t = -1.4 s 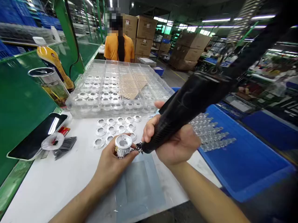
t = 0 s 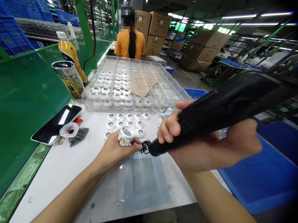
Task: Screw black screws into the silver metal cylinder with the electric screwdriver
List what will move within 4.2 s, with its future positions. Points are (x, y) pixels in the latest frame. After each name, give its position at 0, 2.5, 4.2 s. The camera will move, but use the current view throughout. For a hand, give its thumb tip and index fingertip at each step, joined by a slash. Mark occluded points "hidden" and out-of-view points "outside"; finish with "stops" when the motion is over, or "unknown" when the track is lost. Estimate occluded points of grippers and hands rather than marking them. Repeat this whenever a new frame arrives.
silver metal cylinder: (126, 137) (150, 161) (147, 157)
left hand: (142, 145)/(137, 143) (156, 175)/(159, 156) (157, 174)/(158, 152)

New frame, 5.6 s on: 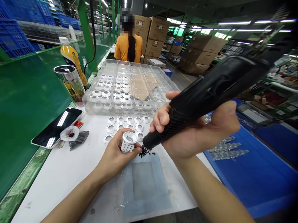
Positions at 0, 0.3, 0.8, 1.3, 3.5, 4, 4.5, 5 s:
black electric screwdriver: (200, 99) (219, 106) (225, 109) (226, 112) hidden (240, 126) (195, 122) (176, 121)
silver metal cylinder: (129, 142) (126, 142) (132, 150) (131, 149) (148, 165) (148, 167) (137, 149) (130, 145)
left hand: (141, 146)/(134, 133) (142, 146)/(138, 137) (145, 154)/(140, 140) (144, 154)/(140, 141) (162, 181)/(158, 157) (162, 181)/(160, 158) (147, 153)/(145, 141) (144, 149)/(138, 141)

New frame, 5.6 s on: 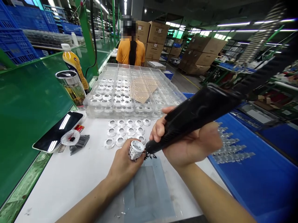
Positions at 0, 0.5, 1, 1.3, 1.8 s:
black electric screwdriver: (191, 116) (189, 116) (197, 75) (176, 41) (131, 35)
left hand: (142, 152)/(140, 144) (142, 154)/(141, 144) (144, 153)/(139, 136) stops
right hand: (219, 118)/(163, 111) (216, 112)/(163, 110) (231, 55)/(170, 78) outside/(160, 34) (164, 142)/(157, 137)

